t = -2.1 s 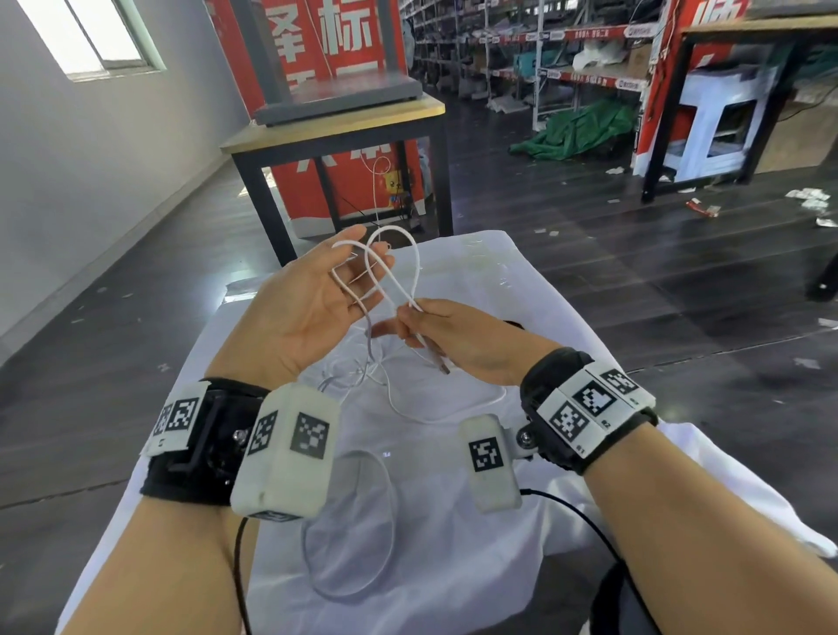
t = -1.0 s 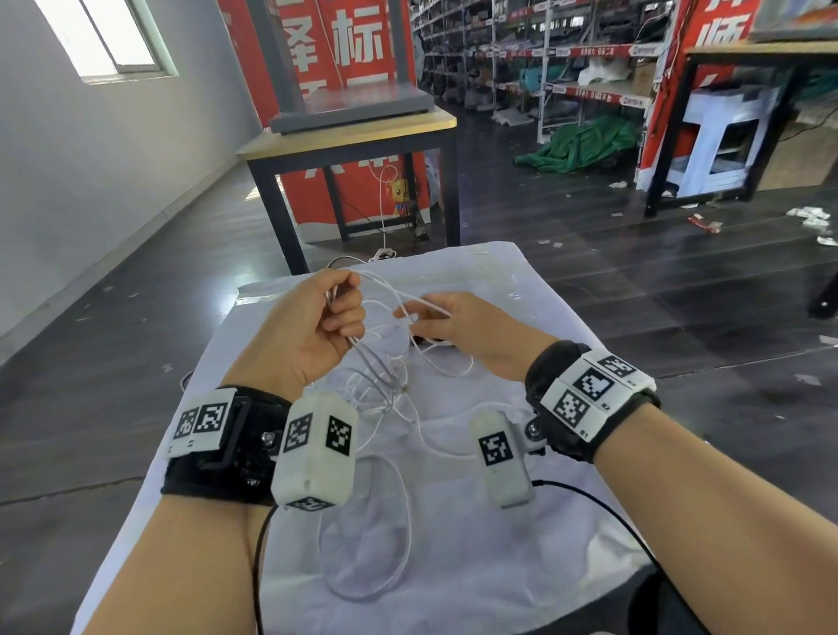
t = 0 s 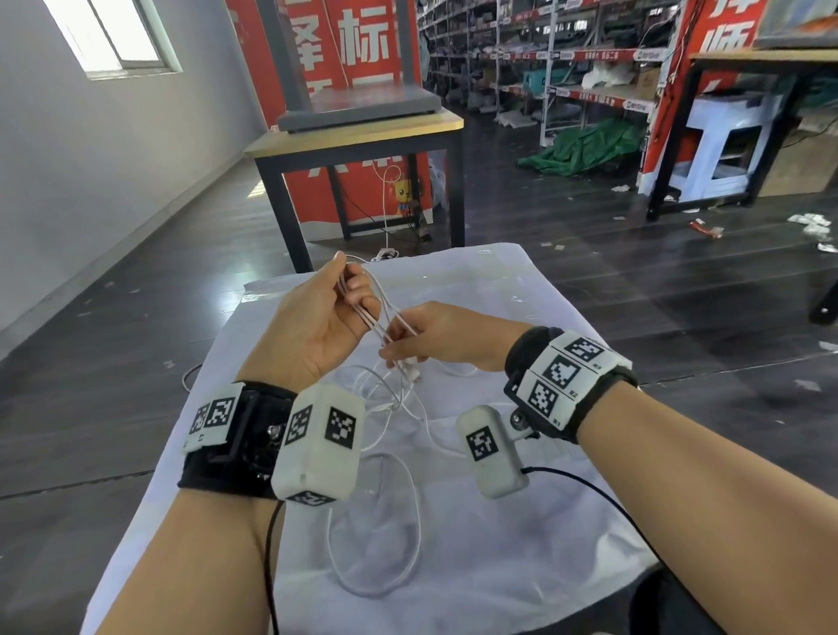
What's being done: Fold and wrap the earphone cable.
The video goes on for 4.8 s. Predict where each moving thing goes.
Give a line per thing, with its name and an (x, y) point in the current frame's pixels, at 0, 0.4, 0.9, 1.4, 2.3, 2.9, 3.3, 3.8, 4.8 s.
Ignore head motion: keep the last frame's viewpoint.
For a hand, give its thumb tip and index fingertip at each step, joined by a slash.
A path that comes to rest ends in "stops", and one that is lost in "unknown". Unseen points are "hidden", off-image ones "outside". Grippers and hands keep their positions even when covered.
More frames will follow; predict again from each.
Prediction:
white earphone cable: (390, 338) (386, 341) (385, 353) (390, 354) (399, 354) (398, 356) (395, 355) (440, 322) (425, 368)
left hand: (344, 256)/(358, 270) (333, 266)/(347, 290) (330, 260)/(345, 279) (368, 270)/(379, 294) (346, 286)/(355, 267) (346, 276)/(350, 250) (336, 270)/(339, 254) (442, 361)/(450, 341) (292, 330)/(326, 305)
right hand: (379, 353)/(386, 355) (382, 334)/(380, 354) (385, 309)/(391, 343) (404, 317)/(393, 342) (422, 331)/(405, 343) (420, 355)/(395, 367) (393, 331)/(394, 360) (432, 257)/(424, 282) (493, 307)/(482, 325)

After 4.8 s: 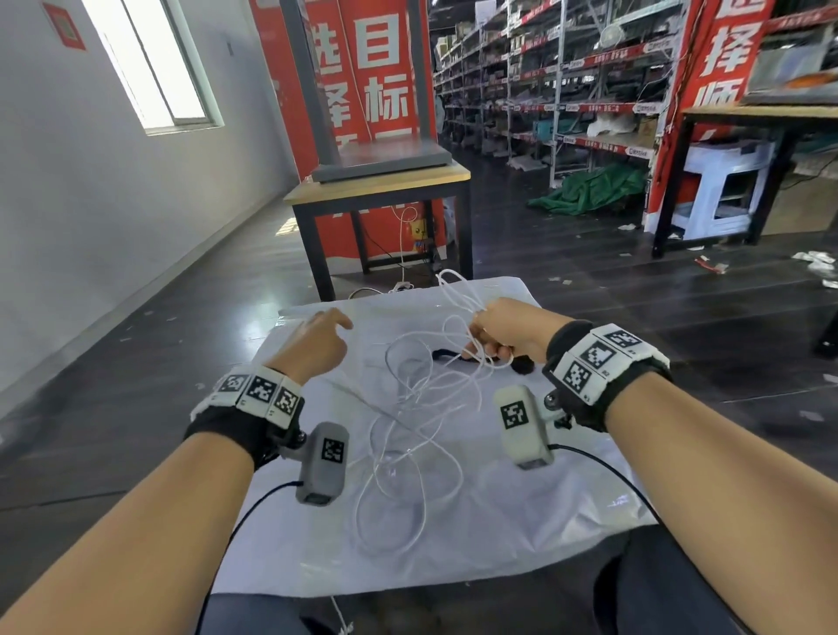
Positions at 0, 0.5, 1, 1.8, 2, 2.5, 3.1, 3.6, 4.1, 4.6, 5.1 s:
white earphone cable: (429, 373) (431, 363) (409, 368) (424, 369) (430, 367) (424, 366) (416, 375) (422, 373) (423, 365) (418, 356) (415, 348)
left hand: (325, 341)/(352, 323) (386, 303)/(396, 313) (291, 337)/(301, 327) (412, 365)/(414, 361) (407, 378)/(423, 337) (402, 320)/(412, 306) (410, 304)/(421, 297) (426, 318)/(443, 321) (399, 301)/(402, 291) (380, 267)/(399, 274) (346, 267)/(392, 286)
right hand: (483, 325)/(474, 338) (491, 312)/(477, 330) (515, 309)/(513, 319) (485, 273)/(471, 302) (481, 277)/(467, 302) (488, 307)/(473, 332) (464, 366)/(464, 386) (447, 346)/(446, 374) (437, 324)/(427, 352) (424, 329)/(406, 345) (414, 341)/(405, 344)

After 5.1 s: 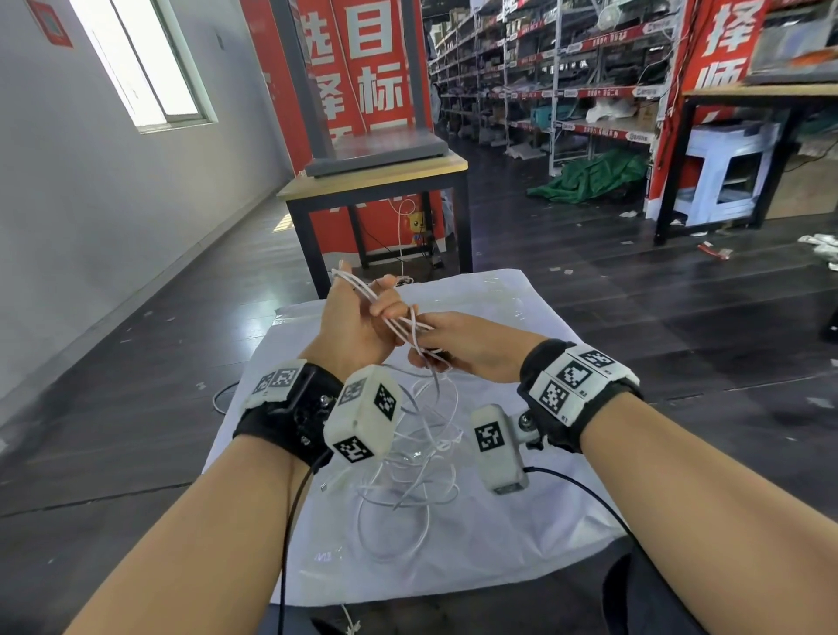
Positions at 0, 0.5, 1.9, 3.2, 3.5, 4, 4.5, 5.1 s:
white earphone cable: (412, 347) (402, 357) (367, 401) (408, 360) (422, 375) (452, 344) (426, 346) (411, 354)
left hand: (340, 265)/(387, 284) (317, 266)/(368, 289) (233, 278)/(284, 310) (371, 298)/(375, 274) (293, 293)/(317, 297) (443, 315)/(435, 329) (410, 284)/(425, 293) (387, 283)/(374, 294)
right hand: (412, 340)/(402, 343) (383, 338)/(391, 345) (404, 339)/(396, 346) (415, 326)/(410, 348) (492, 273)/(487, 291) (485, 239)/(475, 258) (460, 308)/(457, 332) (413, 320)/(428, 348)

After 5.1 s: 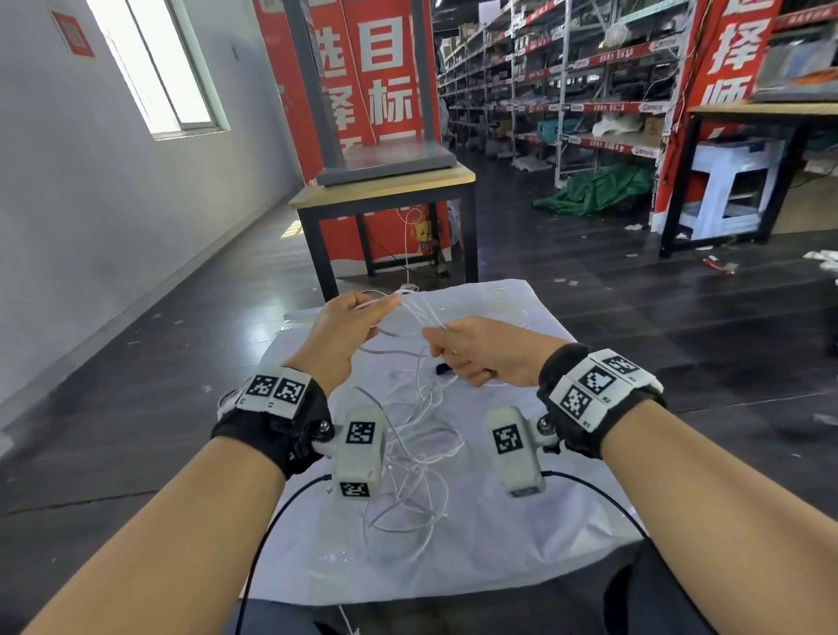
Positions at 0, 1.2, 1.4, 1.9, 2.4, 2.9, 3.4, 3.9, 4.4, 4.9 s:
white earphone cable: (419, 360) (418, 350) (419, 356) (407, 354) (411, 380) (413, 375) (409, 375) (449, 351) (479, 357) (435, 357)
left hand: (397, 291)/(384, 302) (387, 268)/(375, 270) (376, 301)/(381, 286) (366, 312)/(362, 301) (396, 334)/(392, 332) (383, 327)/(390, 317) (375, 322)/(377, 313) (396, 320)/(407, 308) (450, 388)/(457, 391) (407, 319)/(415, 318)
right hand: (422, 327)/(436, 355) (421, 337)/(421, 364) (420, 338)/(433, 370) (414, 350)/(429, 378) (420, 368)/(436, 394) (425, 363)/(438, 397) (414, 373)/(434, 404) (449, 295)/(453, 319) (514, 255)/(509, 283) (483, 338)/(487, 353)

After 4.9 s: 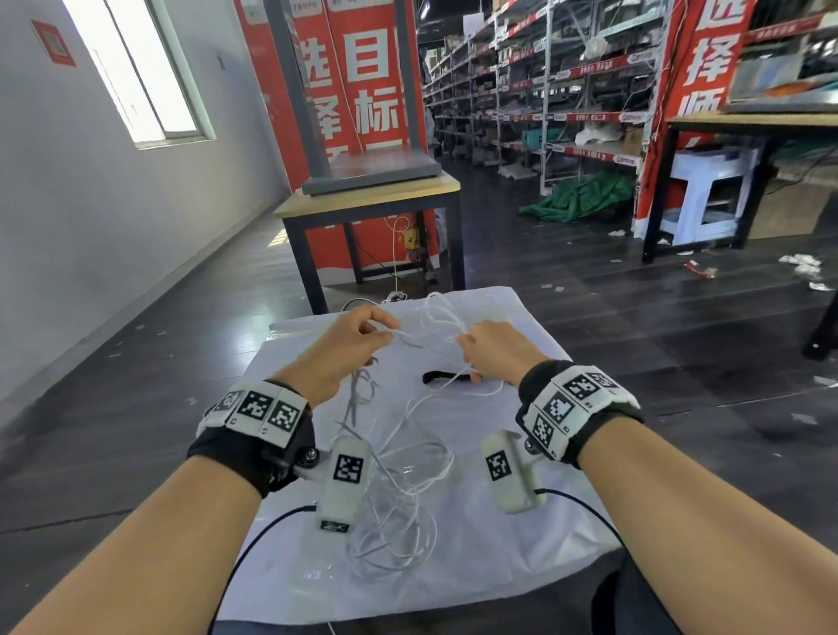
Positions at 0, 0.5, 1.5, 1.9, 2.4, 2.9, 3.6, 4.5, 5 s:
white earphone cable: (419, 367) (414, 335) (403, 384) (399, 383) (415, 374) (445, 355) (432, 370) (412, 386) (402, 379)
left hand: (390, 329)/(398, 327) (353, 232)/(369, 245) (352, 358)/(362, 335) (334, 358)/(357, 352) (377, 386)/(384, 375) (404, 370)/(409, 362) (384, 386)/(377, 378) (364, 390)/(374, 389) (367, 342)/(381, 346)
right hand: (467, 346)/(471, 361) (445, 313)/(443, 337) (468, 353)/(471, 369) (449, 326)/(453, 361) (441, 313)/(456, 344) (475, 278)/(476, 309) (459, 302)/(465, 330) (426, 319)/(432, 350) (415, 325)/(422, 353)

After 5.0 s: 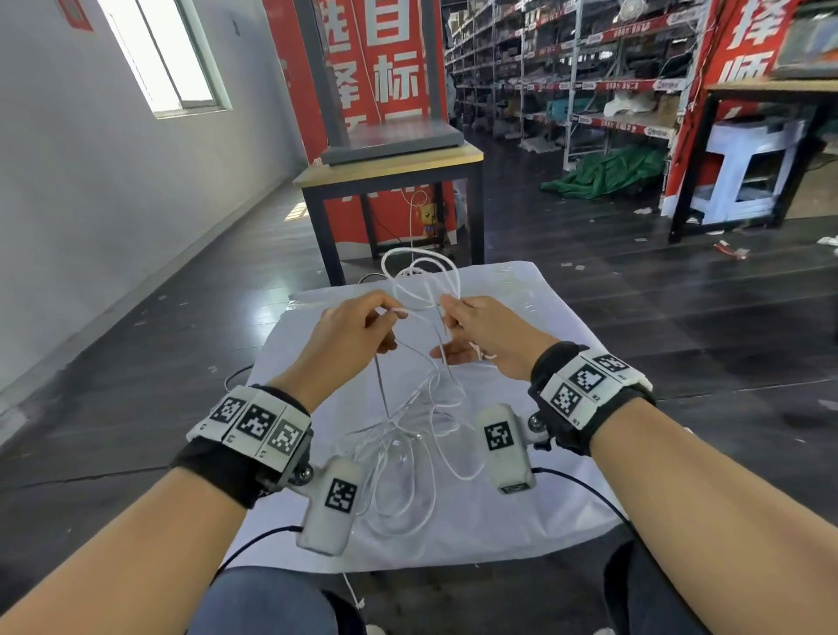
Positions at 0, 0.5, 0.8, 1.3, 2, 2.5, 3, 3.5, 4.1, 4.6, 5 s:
white earphone cable: (426, 347) (416, 376) (413, 384) (418, 372) (426, 370) (430, 360) (417, 350) (437, 321) (431, 324) (493, 346) (439, 360)
left hand: (392, 308)/(405, 313) (374, 280)/(370, 290) (424, 324)/(423, 341) (401, 330)/(405, 343) (422, 312)/(429, 329) (380, 275)/(383, 296) (405, 252)/(396, 290) (401, 218)/(401, 247) (386, 252)/(405, 277) (455, 402)/(469, 399) (416, 295)/(427, 308)
right hand: (439, 293)/(446, 322) (441, 361)/(451, 381) (427, 363)/(452, 386) (436, 332)/(456, 371) (443, 320)/(449, 359) (443, 334)/(434, 358) (442, 302)/(454, 282) (408, 299)/(405, 326) (428, 308)/(439, 331) (513, 252)/(509, 276) (457, 345)/(467, 367)

